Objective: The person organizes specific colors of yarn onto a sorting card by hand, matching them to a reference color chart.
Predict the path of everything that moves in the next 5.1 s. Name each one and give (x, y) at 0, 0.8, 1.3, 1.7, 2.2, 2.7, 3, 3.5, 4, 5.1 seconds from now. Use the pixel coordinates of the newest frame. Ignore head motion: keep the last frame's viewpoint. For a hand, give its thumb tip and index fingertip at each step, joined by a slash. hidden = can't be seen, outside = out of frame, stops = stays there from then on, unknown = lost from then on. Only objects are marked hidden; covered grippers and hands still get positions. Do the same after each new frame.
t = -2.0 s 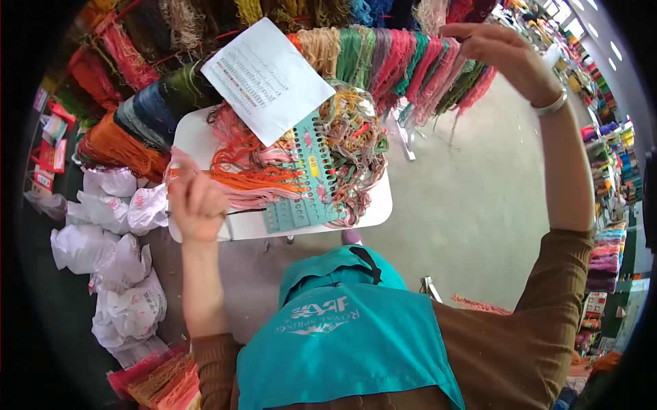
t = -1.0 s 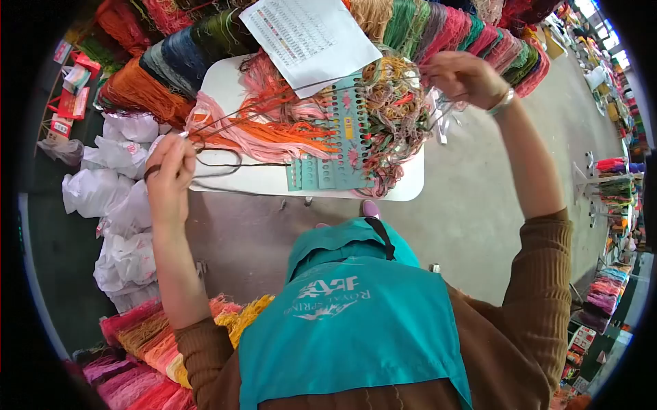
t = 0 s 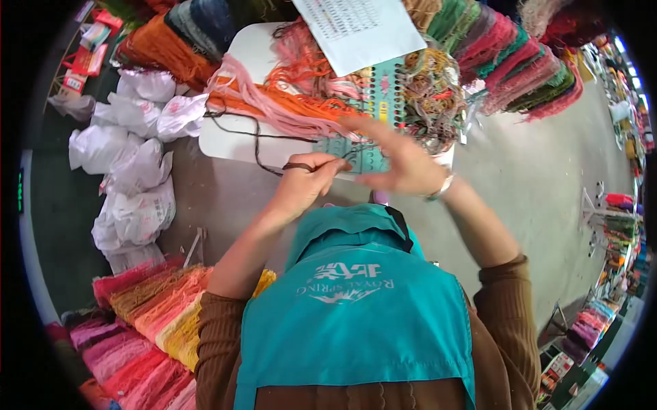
dark brown yarn strand: (349, 156) (332, 141) (327, 138) (327, 137) (334, 143) (312, 139) (228, 129) (257, 133) (251, 133) (251, 133)
teal yarn sorting card: (351, 155) (337, 156) (331, 153) (332, 152) (333, 156) (331, 157) stops
left hand: (338, 162)/(346, 166) (319, 147)/(322, 145) (321, 146)/(321, 146) (322, 140)/(325, 144) (320, 142)/(324, 147) (293, 118)/(290, 125) (137, 99)/(136, 109) (97, 171)/(100, 163) (134, 167)/(138, 153) (267, 127)/(291, 118)
right hand: (369, 169)/(359, 118) (339, 140)/(339, 136) (337, 140)/(336, 136) (334, 140)/(335, 135) (324, 139)/(338, 137) (332, 138)/(338, 131) (336, 147)/(335, 131) (337, 152)/(340, 133) (328, 149)/(327, 136) (287, 132)/(288, 136)

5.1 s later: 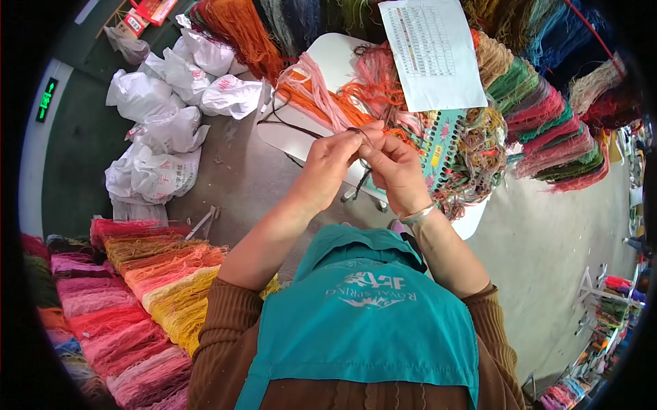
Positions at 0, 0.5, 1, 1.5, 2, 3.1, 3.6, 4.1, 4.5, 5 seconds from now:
dark brown yarn strand: (361, 138) (464, 205) (543, 280) (398, 182) (389, 173) (390, 162) (397, 163) (294, 128) (324, 131) (324, 131)
dark brown yarn strand: hidden hidden hidden hidden hidden hidden hidden (210, 105) (340, 155) (377, 161)
teal yarn sorting card: (370, 176) (370, 176) (370, 176) (370, 176) (370, 176) (391, 179) (403, 187) (393, 180) (386, 179) (386, 179)
left hand: (355, 136)/(376, 136) (169, 155)/(171, 152) (143, 149)/(144, 140) (387, 178)/(395, 177) (382, 166)/(383, 175) (383, 161)/(385, 163) (398, 171)/(393, 175) (203, 89)/(211, 94) (333, 138)/(361, 134) (372, 153)/(400, 145)
right hand: (370, 147)/(368, 151) (571, 225)/(568, 230) (614, 254)/(613, 248) (409, 191)/(403, 171) (394, 178)/(396, 171) (397, 171)/(404, 166) (401, 160)/(403, 159) (399, 168)/(402, 162) (383, 166)/(383, 159) (390, 163)/(388, 164)

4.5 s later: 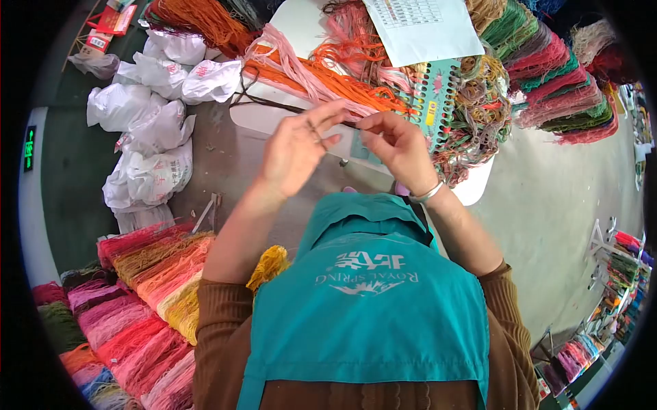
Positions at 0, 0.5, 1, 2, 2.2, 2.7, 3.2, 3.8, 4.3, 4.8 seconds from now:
dark brown yarn strand: (313, 131) (356, 133) (354, 125) (363, 124) (365, 126) (380, 124) (418, 155) (564, 251) (572, 179) (475, 135)
left hand: (301, 114)/(336, 102) (347, 125)/(383, 109) (349, 128)/(380, 110) (364, 134)/(377, 133) (366, 135)/(377, 136) (359, 133)/(373, 134) (179, 140)/(179, 144) (109, 189)/(111, 185) (236, 122)/(264, 90) (476, 150)/(481, 152)
right hand: (367, 135)/(366, 128) (372, 134)/(369, 136) (371, 143)/(364, 141) (378, 140)/(368, 137) (378, 141)/(368, 138) (405, 130)/(395, 128) (548, 175)/(545, 176) (617, 270)/(615, 268) (597, 174)/(591, 167) (490, 143)/(487, 135)

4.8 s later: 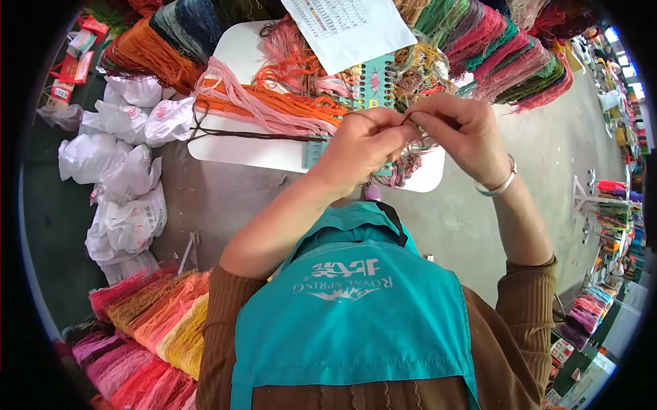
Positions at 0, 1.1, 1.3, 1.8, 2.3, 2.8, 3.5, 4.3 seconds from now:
dark brown yarn strand: (406, 118) (350, 162) (348, 159) (344, 148) (347, 139) (344, 139) (352, 138) (239, 137)
teal yarn sorting card: (316, 154) (316, 154) (316, 154) (346, 160) (350, 154) (348, 155) (349, 163) (318, 159)
left hand: (409, 132)/(416, 132) (350, 159)/(356, 159) (337, 154)/(345, 156) (337, 151)/(337, 145) (340, 148)/(341, 142) (334, 137)/(336, 143) (338, 137)/(335, 145) (146, 188)/(163, 170)
right hand: (421, 122)/(417, 115) (368, 170)/(360, 124) (350, 166)/(343, 145) (354, 147)/(354, 141) (357, 142)/(356, 136) (350, 144)/(354, 138) (344, 136)/(348, 133) (320, 158)/(317, 150)

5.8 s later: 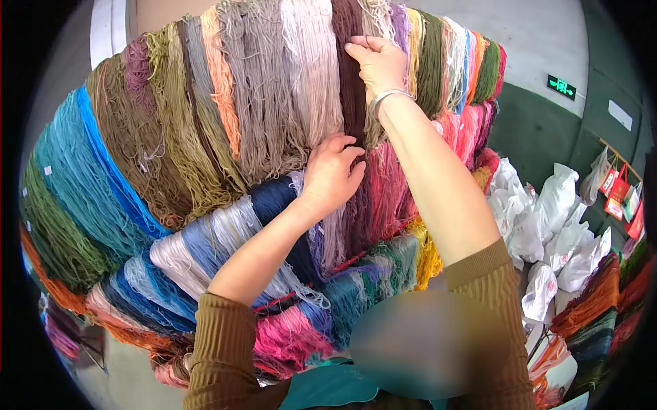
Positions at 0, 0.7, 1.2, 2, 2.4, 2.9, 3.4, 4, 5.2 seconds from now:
dark brown yarn strand: (351, 61) (482, 199) (482, 367) outside outside outside outside outside outside
teal yarn sorting card: hidden hidden (486, 406) (486, 406) (486, 406) (486, 406) (486, 406) (486, 406) outside
left hand: (359, 164)/(359, 151) (396, 159)/(405, 150) (485, 360)/(506, 349) (462, 365)/(454, 365) (439, 377)/(440, 377) outside outside outside outside
right hand: (348, 45)/(352, 40) (498, 190)/(504, 198) (491, 363)/(486, 363) unknown

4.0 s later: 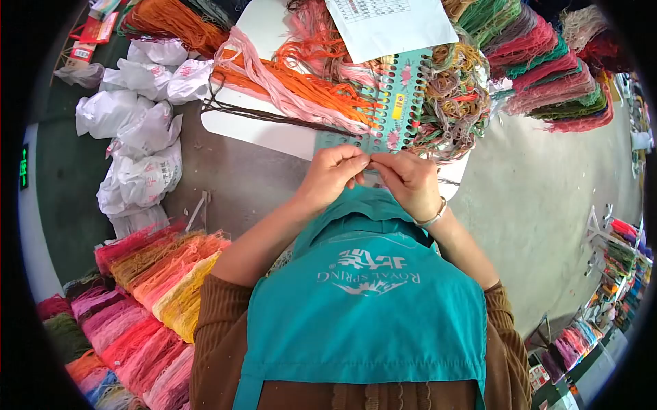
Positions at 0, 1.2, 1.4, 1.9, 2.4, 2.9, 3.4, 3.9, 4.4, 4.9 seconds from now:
dark brown yarn strand: (370, 159) (382, 149) (382, 137) (309, 122) (291, 117) (266, 110) (262, 105) (272, 111) stops
teal yarn sorting card: (344, 143) (375, 168) (377, 161) (350, 152) (345, 151) stops
left hand: (365, 157)/(371, 165) (375, 150)/(378, 157) (380, 148)/(382, 156) (251, 89)/(241, 99) (248, 108)/(244, 89) (318, 153)/(327, 142) (285, 124)/(289, 110) (308, 159)/(316, 141) (322, 172)/(329, 153) (310, 217)/(311, 202)
right hand: (381, 165)/(380, 158) (376, 142)/(387, 139) (378, 137)/(386, 136) (376, 143)/(387, 135) (370, 155)/(378, 133) (353, 168)/(343, 133) (351, 167)/(344, 134) (351, 167)/(341, 135) (355, 168)/(345, 137) (361, 169)/(350, 138)

